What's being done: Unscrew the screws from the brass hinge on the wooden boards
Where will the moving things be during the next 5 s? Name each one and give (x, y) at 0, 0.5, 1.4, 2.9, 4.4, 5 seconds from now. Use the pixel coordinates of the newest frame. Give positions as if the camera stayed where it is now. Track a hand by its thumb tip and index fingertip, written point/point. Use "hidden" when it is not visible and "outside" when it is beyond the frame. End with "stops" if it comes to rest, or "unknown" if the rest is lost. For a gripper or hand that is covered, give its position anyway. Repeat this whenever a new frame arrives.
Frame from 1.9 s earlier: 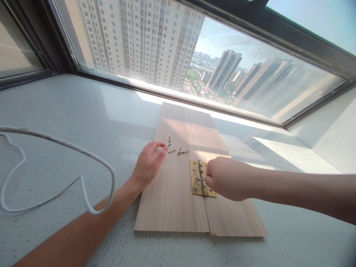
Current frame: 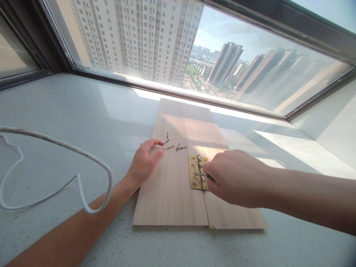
black-handled screwdriver: (209, 175) (209, 175) (205, 174) (200, 174) stops
right hand: (211, 179)/(224, 188) (208, 178)/(217, 182) (215, 177)/(222, 184) (203, 171)/(215, 184) (223, 176)/(229, 189) (202, 166)/(213, 177)

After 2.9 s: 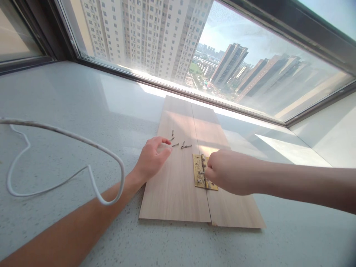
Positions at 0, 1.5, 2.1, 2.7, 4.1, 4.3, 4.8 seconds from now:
right hand: (210, 171)/(223, 184) (230, 177)/(235, 189) (210, 166)/(221, 177) (223, 175)/(230, 183) (206, 167)/(224, 180) (213, 175)/(228, 185) (211, 172)/(225, 182)

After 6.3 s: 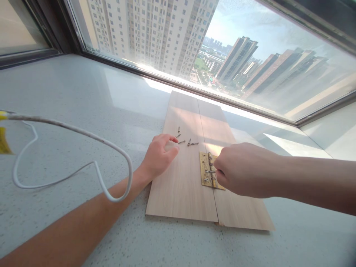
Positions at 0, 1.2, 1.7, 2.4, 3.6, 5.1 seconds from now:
black-handled screwdriver: (217, 172) (218, 172) (217, 172) (224, 166) (267, 164) (233, 174)
left hand: (176, 146)/(178, 144) (177, 147)/(178, 144) (177, 147)/(178, 144) (177, 147)/(178, 144) (213, 170)/(204, 173) (192, 148)/(191, 147)
right hand: (222, 172)/(239, 182) (225, 176)/(228, 180) (223, 174)/(229, 177) (230, 168)/(231, 170) (272, 164)/(265, 164) (235, 177)/(235, 181)

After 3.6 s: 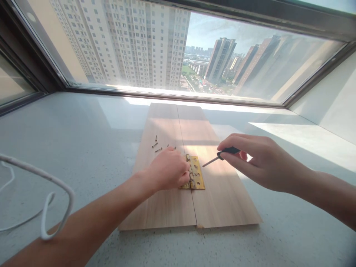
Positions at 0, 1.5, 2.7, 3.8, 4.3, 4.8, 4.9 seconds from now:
black-handled screwdriver: (221, 155) (195, 171) (189, 171) (190, 173) (194, 162) (199, 175) (196, 176)
left hand: (186, 171)/(176, 176) (164, 154)/(164, 153) (198, 178)/(193, 173) (197, 180)/(207, 186) (215, 155)/(196, 174) (222, 177)/(211, 165) (214, 176)/(208, 168)
right hand: (224, 154)/(221, 155) (196, 174)/(198, 178) (229, 147)/(222, 150) (228, 153)/(224, 161) (225, 155)/(222, 165) (197, 162)/(214, 176) (192, 163)/(208, 174)

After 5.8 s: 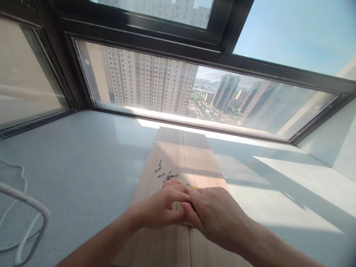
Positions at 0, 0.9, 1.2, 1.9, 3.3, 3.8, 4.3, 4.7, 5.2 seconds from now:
left hand: (194, 214)/(194, 219) (190, 213)/(192, 217) (192, 208)/(191, 215) (196, 220)/(192, 223) (191, 210)/(187, 216) (193, 213)/(190, 219) (200, 219)/(201, 218) (196, 213)/(195, 219) (196, 214)/(192, 220)
right hand: (185, 202)/(189, 209) (183, 201)/(190, 208) (184, 196)/(197, 204) (191, 212)/(196, 217) (184, 199)/(200, 213) (188, 204)/(202, 216) (190, 211)/(192, 212) (191, 202)/(206, 217) (189, 209)/(202, 212)

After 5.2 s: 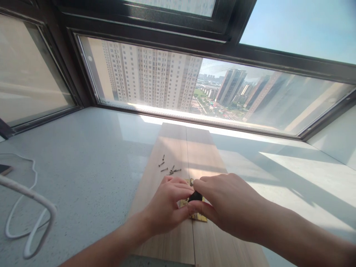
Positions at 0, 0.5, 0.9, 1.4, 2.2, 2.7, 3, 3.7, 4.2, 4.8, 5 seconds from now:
left hand: (200, 207)/(196, 212) (199, 209)/(199, 212) (196, 203)/(196, 207) (196, 207)/(188, 212) (196, 206)/(192, 210) (196, 204)/(190, 212) (202, 208)/(199, 212) (199, 204)/(193, 209) (201, 206)/(198, 209) (199, 206)/(200, 209) (199, 206)/(195, 205)
right hand: (193, 201)/(206, 206) (188, 202)/(194, 204) (193, 193)/(207, 207) (189, 197)/(208, 206) (194, 199)/(206, 211) (192, 194)/(211, 209) (191, 205)/(207, 210) (193, 199)/(209, 200) (192, 202)/(201, 202) (195, 196)/(207, 201) (188, 189)/(213, 199)

